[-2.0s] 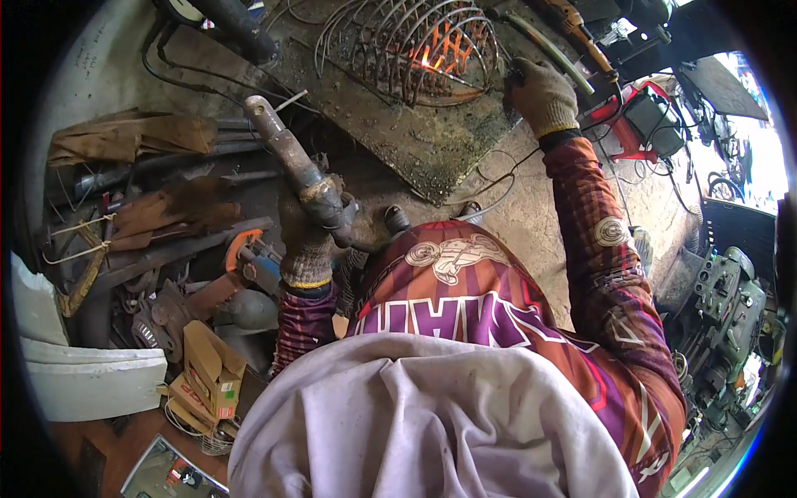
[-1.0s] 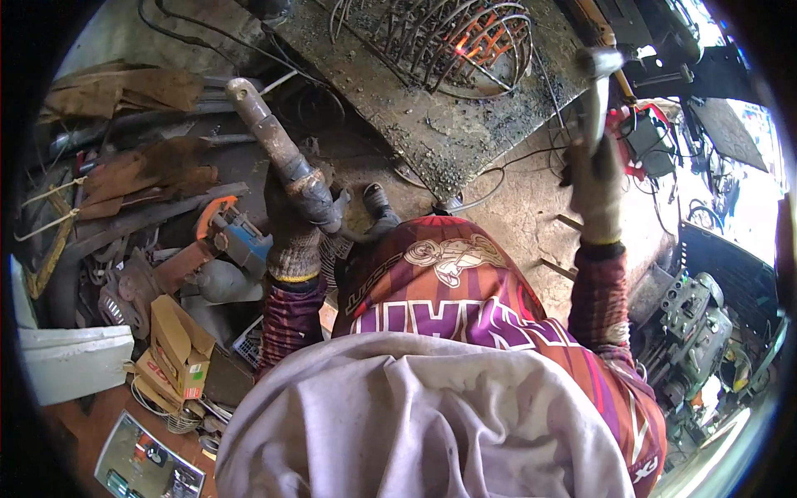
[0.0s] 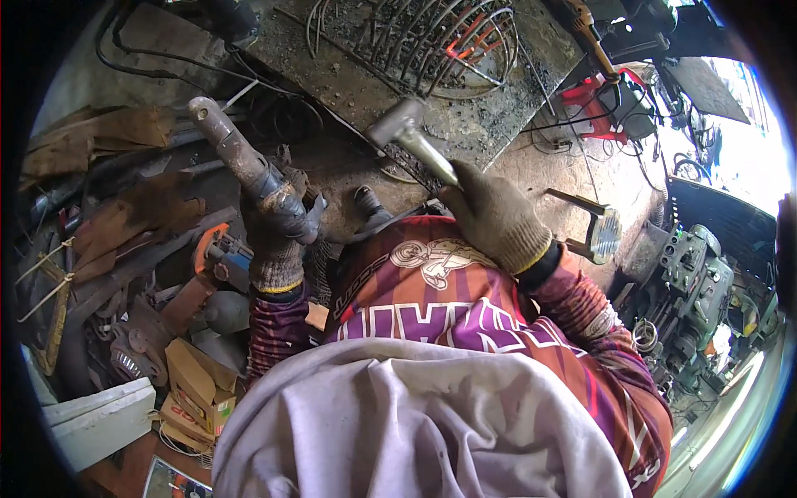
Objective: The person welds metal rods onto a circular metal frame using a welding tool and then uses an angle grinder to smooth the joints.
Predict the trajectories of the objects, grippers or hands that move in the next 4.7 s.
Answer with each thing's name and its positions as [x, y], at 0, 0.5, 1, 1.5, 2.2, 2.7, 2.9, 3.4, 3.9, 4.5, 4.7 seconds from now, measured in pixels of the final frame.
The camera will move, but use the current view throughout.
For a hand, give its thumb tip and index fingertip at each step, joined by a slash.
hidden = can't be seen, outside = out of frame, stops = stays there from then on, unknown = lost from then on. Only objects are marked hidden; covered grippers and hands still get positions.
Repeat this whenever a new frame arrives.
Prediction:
metal gas torch with hose: [252, 168] [245, 170] [245, 168] [249, 165] [258, 162] [259, 180] [258, 186] [277, 202] [507, 199] [692, 119] [716, 122]
steel-handled hammer: [421, 147] [413, 147] [411, 151] [428, 147] [430, 149] [426, 160] [481, 141] [533, 30] [551, 45] stops
left hand: [311, 201]/[269, 164] [311, 200]/[265, 167] [310, 197]/[266, 165] [309, 200]/[273, 162] [315, 197]/[281, 164] [317, 205]/[281, 175] [319, 207]/[290, 186] [337, 222]/[317, 196] [471, 216]/[452, 188] [680, 163]/[674, 145] [640, 164]/[632, 151]
right hand: [445, 191]/[453, 172] [437, 193]/[444, 179] [444, 194]/[449, 177] [454, 195]/[458, 175] [463, 190]/[461, 168] [457, 201]/[456, 178] [499, 188]/[499, 166] [544, 54]/[541, 45] [584, 92]/[588, 62] [664, 132]/[661, 118] [700, 125]/[690, 113]

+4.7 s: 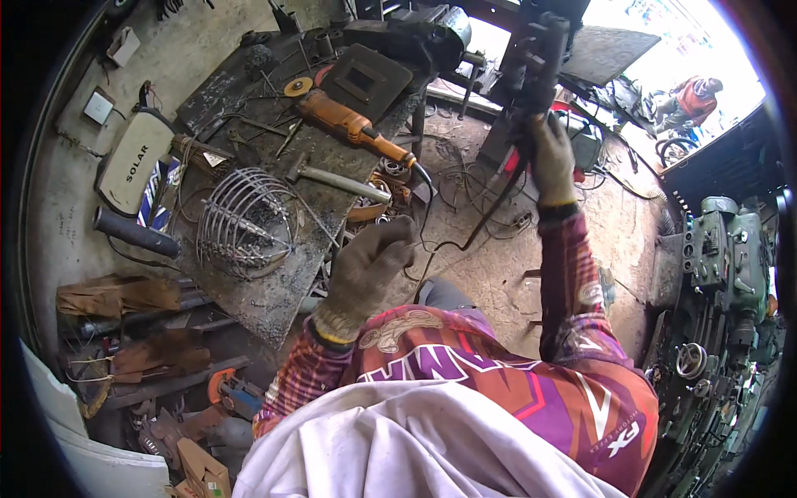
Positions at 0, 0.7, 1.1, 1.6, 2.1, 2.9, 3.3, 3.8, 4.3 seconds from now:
metal gas torch with hose: [543, 87] [474, 41] [463, 48] stops
steel-handled hammer: [334, 181] [334, 181] [334, 181] [334, 181] [316, 161] [285, 143] stops
orange angle grinder: [345, 122] [345, 122] [345, 122] [345, 122] [345, 122] [345, 122] [342, 124] [343, 119] [366, 108]
thin bent metal rod: [318, 222] [318, 222] [318, 222] [318, 222] [294, 204] [188, 267] [199, 257] [226, 203] [226, 203]
left hand: [406, 251]/[408, 238] [386, 285]/[377, 281] [386, 240]/[373, 237] [326, 242]/[313, 248] [313, 253]/[308, 247] [211, 293]/[202, 290] [219, 295]/[205, 300] [337, 175]/[320, 175] [379, 159]/[356, 155]
right hand: [537, 114]/[525, 111] [482, 53]/[472, 53] [473, 76]/[469, 63] [383, 196]/[362, 163] [347, 184]/[335, 163] [360, 134]/[372, 97] [391, 154]/[389, 162] [399, 154]/[394, 160] [450, 161]/[436, 155]

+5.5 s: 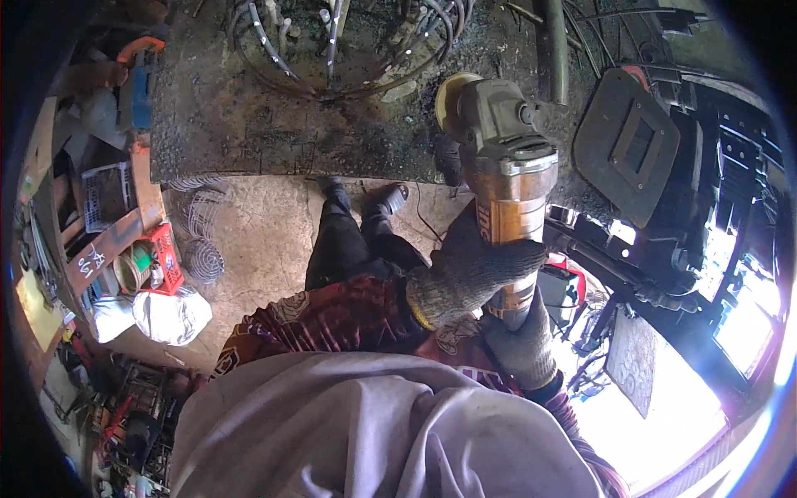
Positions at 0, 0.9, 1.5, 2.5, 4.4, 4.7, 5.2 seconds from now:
orange angle grinder: [508, 199] [515, 186] [515, 183] [513, 181] [500, 188] [534, 216] [484, 258]
left hand: [539, 255]/[524, 207] [554, 229]/[536, 196] [555, 223]/[535, 191] [548, 220]/[538, 198] [541, 229]/[523, 202] [566, 277]/[553, 226] [453, 367]/[487, 251]
right hand: [485, 319]/[509, 275] [505, 312]/[522, 271] [511, 304]/[524, 271] [510, 301]/[525, 260] [519, 310]/[532, 252] [513, 328]/[527, 275] [390, 353]/[421, 321]

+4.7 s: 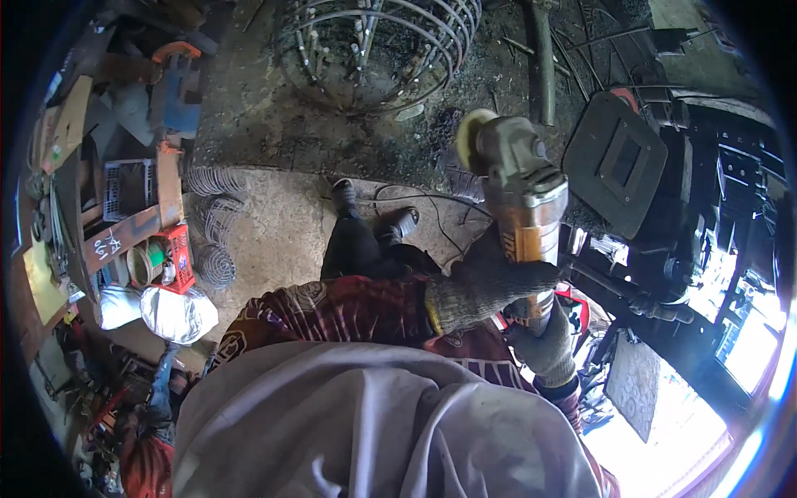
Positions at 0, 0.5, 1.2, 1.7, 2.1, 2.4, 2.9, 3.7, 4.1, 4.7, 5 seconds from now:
orange angle grinder: [527, 224] [465, 250] [268, 209] [258, 194] [259, 191] [263, 202] [262, 194] [253, 180] [249, 175] [252, 175] [243, 206]
left hand: [554, 275]/[544, 232] [448, 342]/[482, 248] [278, 276]/[304, 236] [242, 256]/[279, 226] [241, 248]/[274, 220] [241, 253]/[287, 216] [246, 249]/[275, 219] [235, 236]/[268, 215] [228, 236]/[259, 211] [239, 245]/[273, 222] [216, 283]/[295, 194]
right hand: [509, 331]/[523, 283] [392, 347]/[424, 318] [262, 327]/[292, 300] [214, 307]/[263, 296] [220, 315]/[255, 293] [225, 321]/[261, 298] [225, 318]/[259, 295] [208, 302]/[259, 288] [201, 295]/[253, 290] [206, 294]/[258, 276] [211, 302]/[265, 296]

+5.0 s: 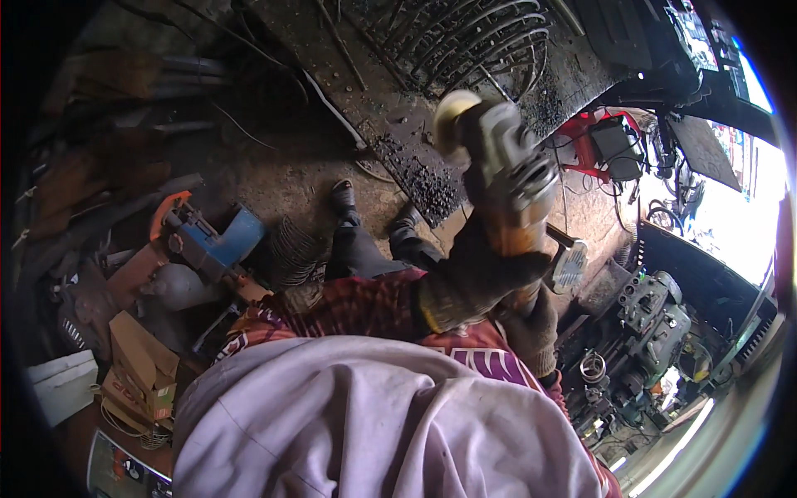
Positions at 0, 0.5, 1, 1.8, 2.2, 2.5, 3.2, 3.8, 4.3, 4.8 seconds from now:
steel-handled hammer: [567, 16] [567, 16] [567, 16] [567, 16] [567, 16] [567, 16] outside [699, 81] [500, 145] [447, 136]
orange angle grinder: [513, 212] [609, 174] [608, 99] [575, 53] [569, 43] [577, 54] stops
left hand: [552, 267]/[521, 179] [607, 210]/[594, 168] [614, 135]/[591, 108] [518, 167]/[494, 132] [501, 159]/[482, 127] [467, 158]/[449, 135] [432, 164]/[406, 144] [450, 148]/[430, 122] [390, 3]/outside [385, 7]/outside
right hand: [490, 309]/[517, 267] [568, 259]/[551, 233] [578, 188]/[570, 169] [571, 124]/[559, 117] [569, 114]/[562, 114] [576, 16]/[569, 7] outside [639, 99]/[630, 72] [507, 175]/[510, 146] [466, 165]/[475, 141]

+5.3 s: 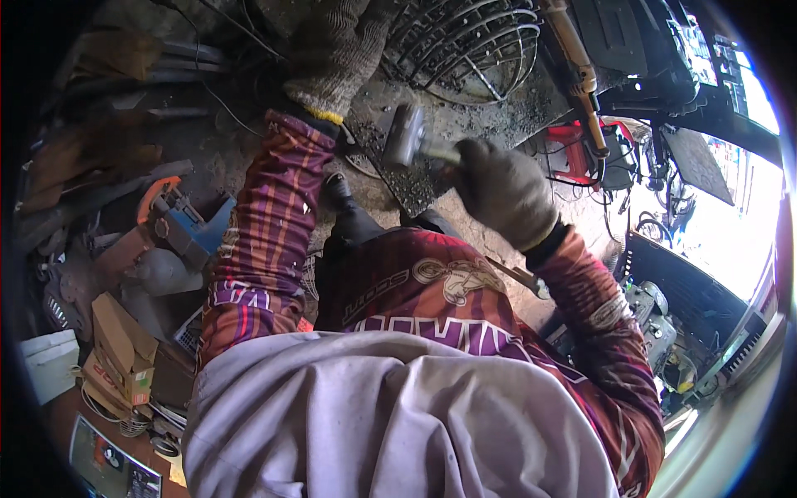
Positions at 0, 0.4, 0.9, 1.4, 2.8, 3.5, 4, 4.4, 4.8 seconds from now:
steel-handled hammer: [430, 148] [443, 125] [428, 153] [446, 121] [513, 216] [645, 175] [633, 145] [599, 114] [540, 84]
orange angle grinder: [574, 60] [574, 60] [574, 60] [574, 60] hidden [525, 41] [549, 48] [498, 133] [396, 165]
left hand: [384, 2]/outside [384, 4]/outside [380, 4]/outside [379, 6]/outside [383, 32]/[347, 0] [566, 50]/[528, 38] [577, 71]/[550, 30] [539, 163]/[494, 101] [444, 177]/[372, 147]
right hand: [447, 172]/[468, 157] [453, 153]/[471, 142] [442, 178]/[462, 168] [441, 162]/[463, 156] [494, 231]/[495, 219] [621, 173]/[616, 160] [613, 146]/[605, 136] [591, 117]/[573, 115] [538, 74]/[511, 77]

